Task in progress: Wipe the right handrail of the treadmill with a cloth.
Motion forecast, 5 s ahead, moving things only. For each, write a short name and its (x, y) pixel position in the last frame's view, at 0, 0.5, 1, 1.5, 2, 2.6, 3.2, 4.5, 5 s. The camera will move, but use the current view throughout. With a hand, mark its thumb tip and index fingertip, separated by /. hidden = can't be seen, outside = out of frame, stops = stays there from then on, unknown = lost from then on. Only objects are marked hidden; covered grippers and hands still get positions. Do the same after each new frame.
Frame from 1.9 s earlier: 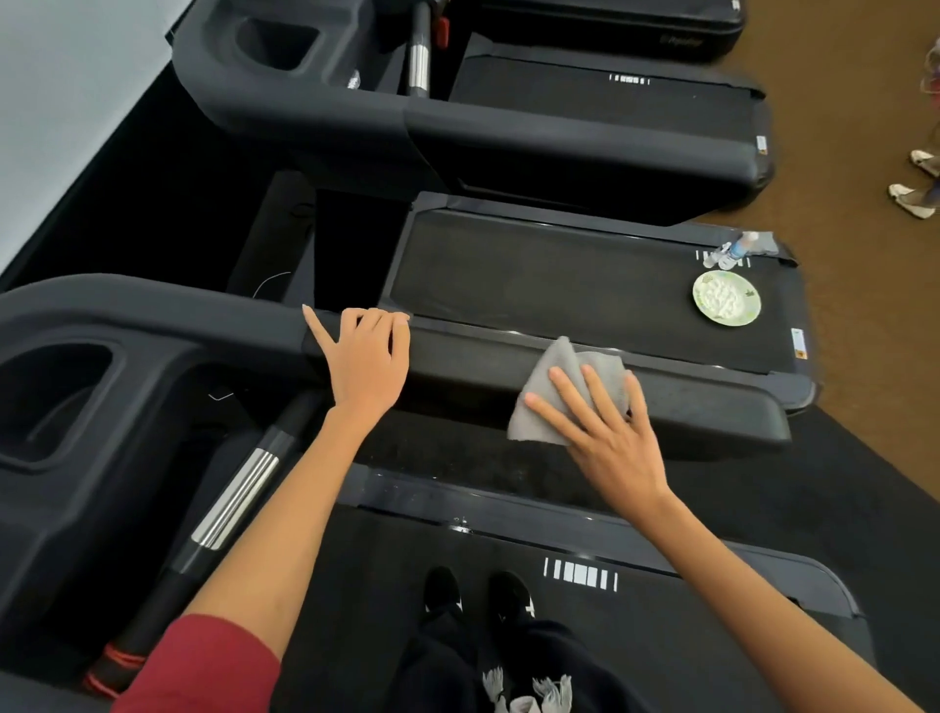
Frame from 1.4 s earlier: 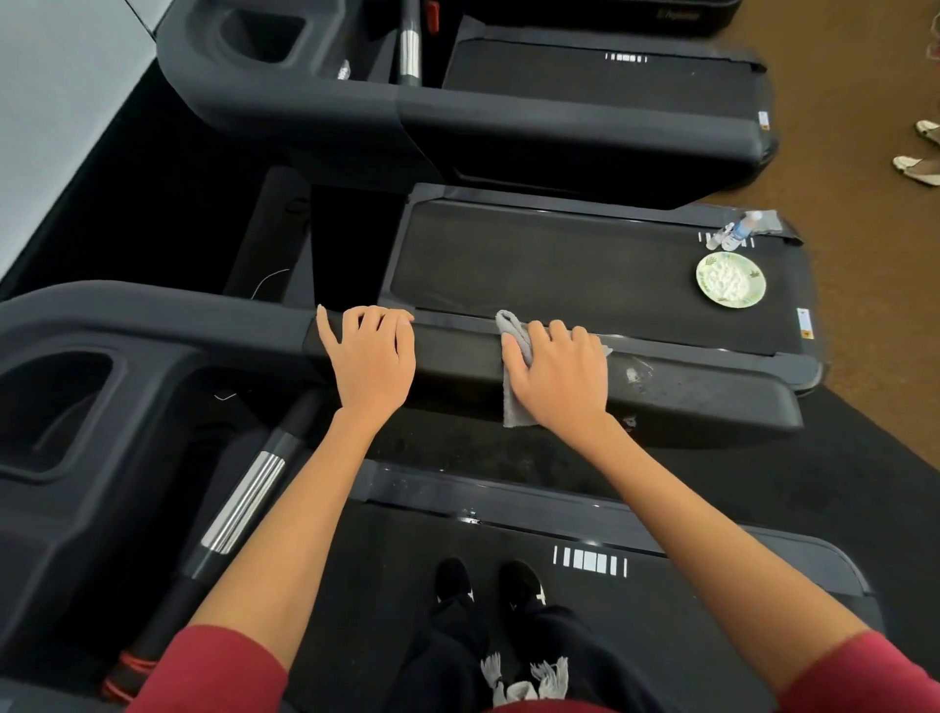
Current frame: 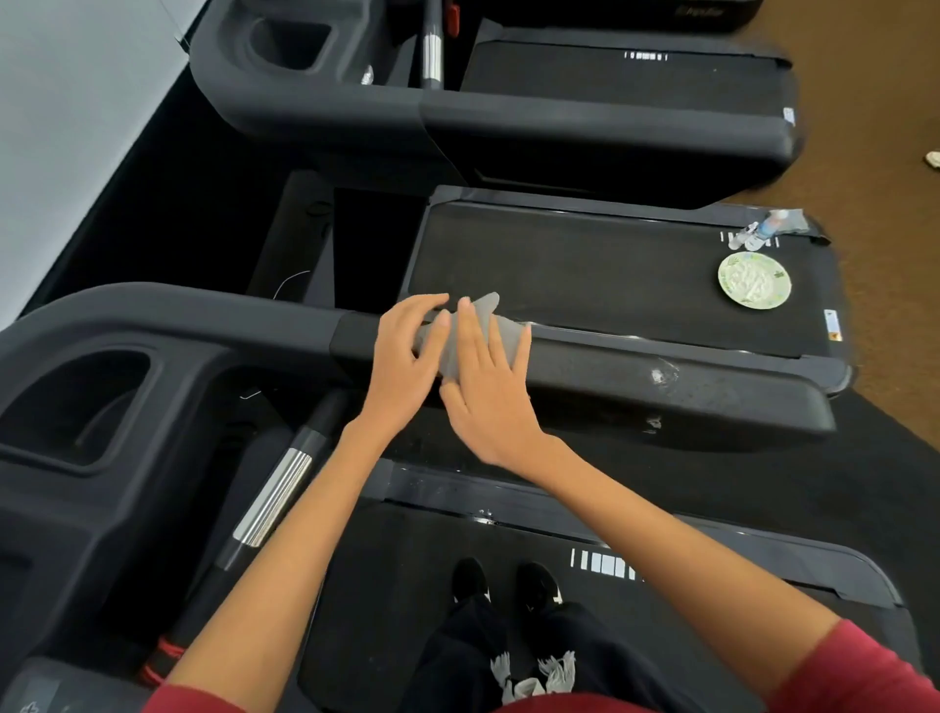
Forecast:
grey cloth: (473, 335) (474, 360) (425, 354) (338, 342) (440, 348) (416, 366) (341, 348) (421, 357) (486, 356)
left hand: (442, 316)/(449, 297) (522, 361)/(506, 331) (426, 342)/(436, 315) (324, 306)/(321, 292) (468, 353)/(471, 328) (410, 331)/(417, 312) (318, 297)/(325, 313) (425, 363)/(423, 325) (522, 336)/(520, 323)
right hand: (453, 373)/(460, 309) (544, 321)/(535, 299) (517, 334)/(518, 329) (517, 348)/(514, 328) (516, 347)/(513, 328) (515, 348)/(514, 329) (514, 345)/(513, 329) (511, 345)/(511, 329) (538, 322)/(521, 299)

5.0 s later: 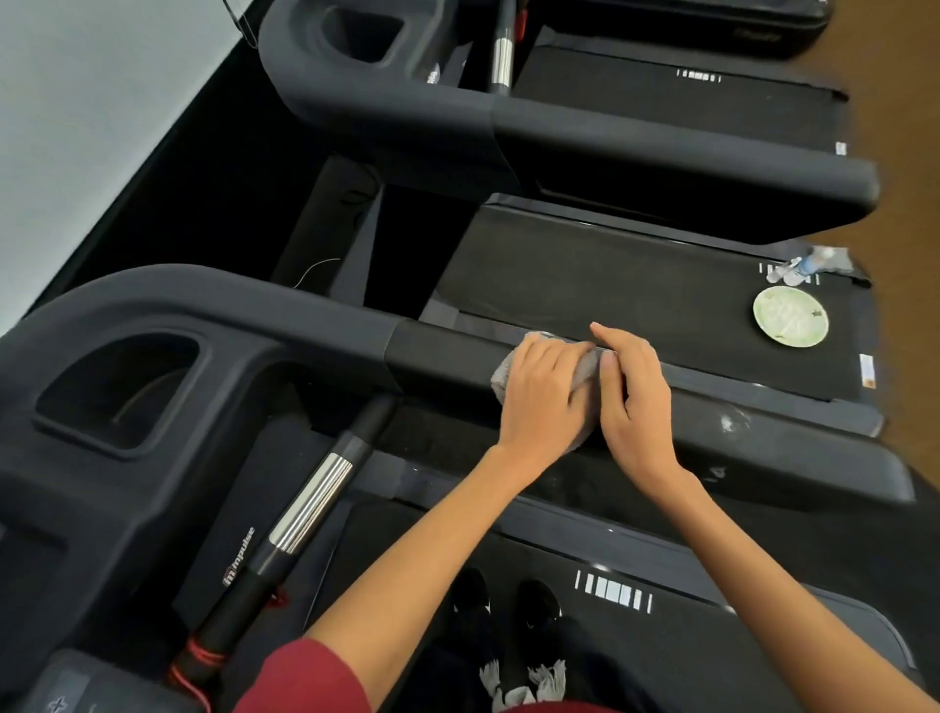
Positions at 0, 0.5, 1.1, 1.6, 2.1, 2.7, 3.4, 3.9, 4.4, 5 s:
grey cloth: (546, 382) (525, 373) (621, 417) (769, 462) (734, 436) (624, 387) (799, 460) (714, 407) (811, 468) (735, 434)
left hand: (589, 367)/(585, 352) (476, 325)/(489, 296) (565, 359)/(570, 330) (593, 375)/(590, 353) (591, 375)/(590, 354) (571, 369)/(562, 359) (576, 371)/(567, 358) (634, 400)/(620, 369) (638, 399)/(626, 369) (636, 403)/(631, 369)
right hand: (609, 355)/(592, 328) (498, 393)/(521, 345) (660, 454)/(589, 423) (756, 488)/(745, 445) (737, 395)/(738, 400) (620, 383)/(620, 375) (793, 464)/(789, 418) (712, 407)/(705, 384) (812, 456)/(796, 414) (722, 456)/(709, 409)

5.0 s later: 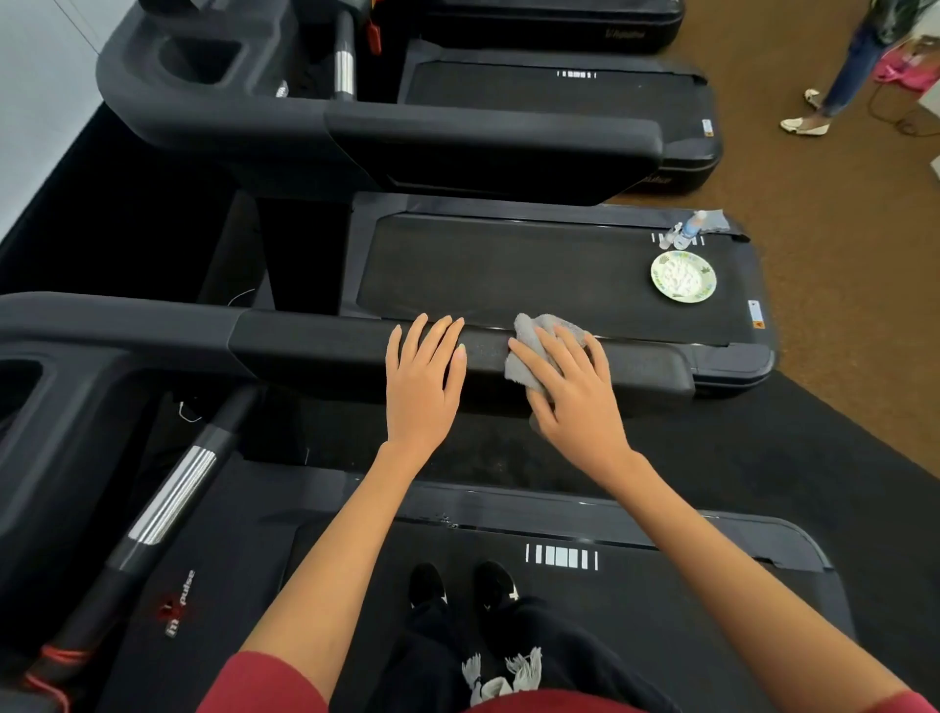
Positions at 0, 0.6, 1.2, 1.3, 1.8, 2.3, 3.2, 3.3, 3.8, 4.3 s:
grey cloth: (542, 357) (649, 378) (547, 382) (515, 380) (417, 338) (537, 363) (565, 353) (514, 356) (395, 351) (363, 354)
left hand: (456, 346)/(456, 319) (457, 350)/(457, 321) (417, 336)/(424, 316) (398, 331)/(405, 314) (362, 329)/(370, 296) (367, 331)/(375, 300) (387, 337)/(387, 317) (383, 337)/(387, 315) (322, 333)/(331, 304) (353, 347)/(352, 309)
right hand: (533, 378)/(520, 341) (653, 358)/(642, 338) (527, 313)/(537, 345) (495, 312)/(503, 341) (409, 357)/(407, 325) (548, 394)/(513, 357) (543, 364)/(543, 335) (492, 378)/(489, 342) (378, 393)/(363, 345) (358, 363)/(353, 283)

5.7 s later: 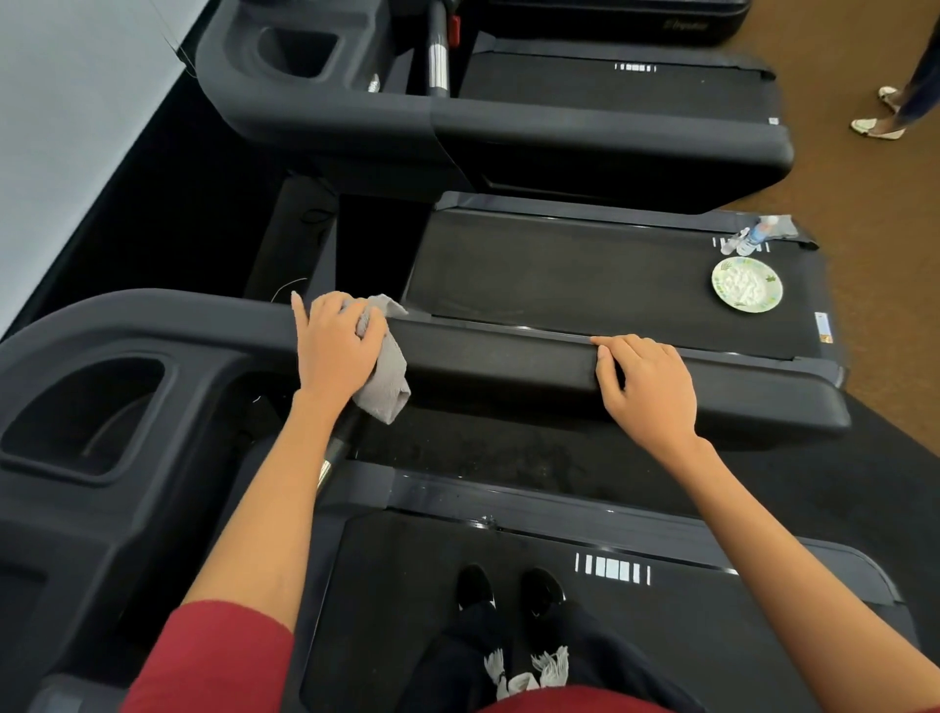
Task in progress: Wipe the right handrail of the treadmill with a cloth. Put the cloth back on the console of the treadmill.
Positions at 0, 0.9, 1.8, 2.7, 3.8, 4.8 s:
grey cloth: (376, 357) (538, 342) (476, 360) (339, 335) outside outside
left hand: (367, 311)/(361, 325) (548, 321)/(530, 344) (401, 354)/(396, 318) (319, 361)/(316, 338) outside outside
right hand: (609, 348)/(600, 345) (605, 348)/(594, 338) (460, 369)/(469, 323) (334, 350)/(332, 319) outside outside

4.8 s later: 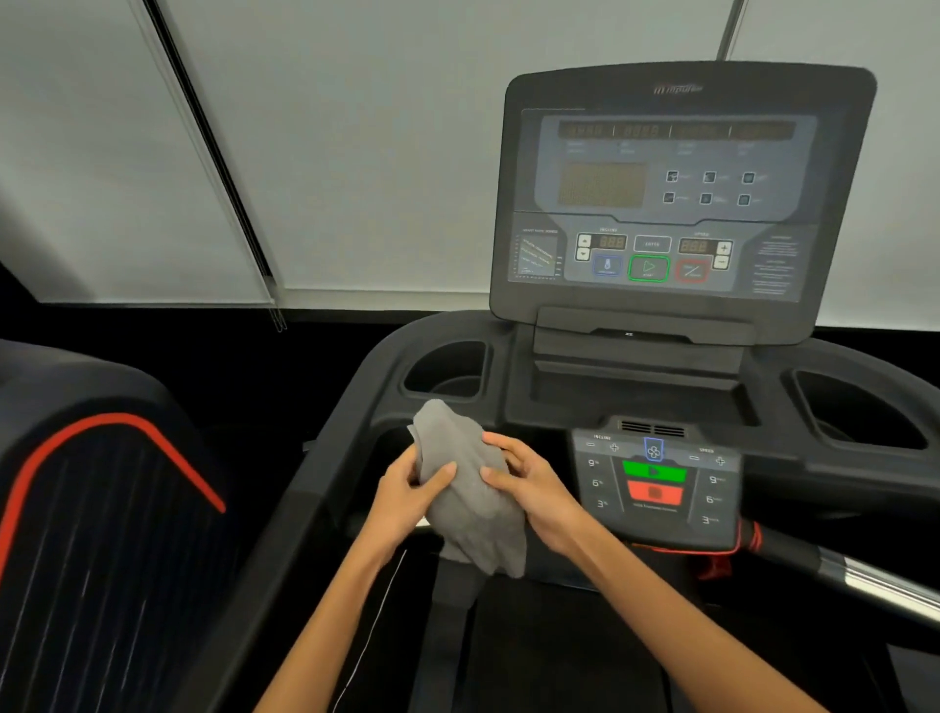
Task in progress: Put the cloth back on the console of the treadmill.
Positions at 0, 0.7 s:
grey cloth: (467, 485) (460, 504)
left hand: (457, 464)/(450, 442) (445, 481)/(426, 452)
right hand: (480, 470)/(481, 437) (473, 483)/(468, 475)

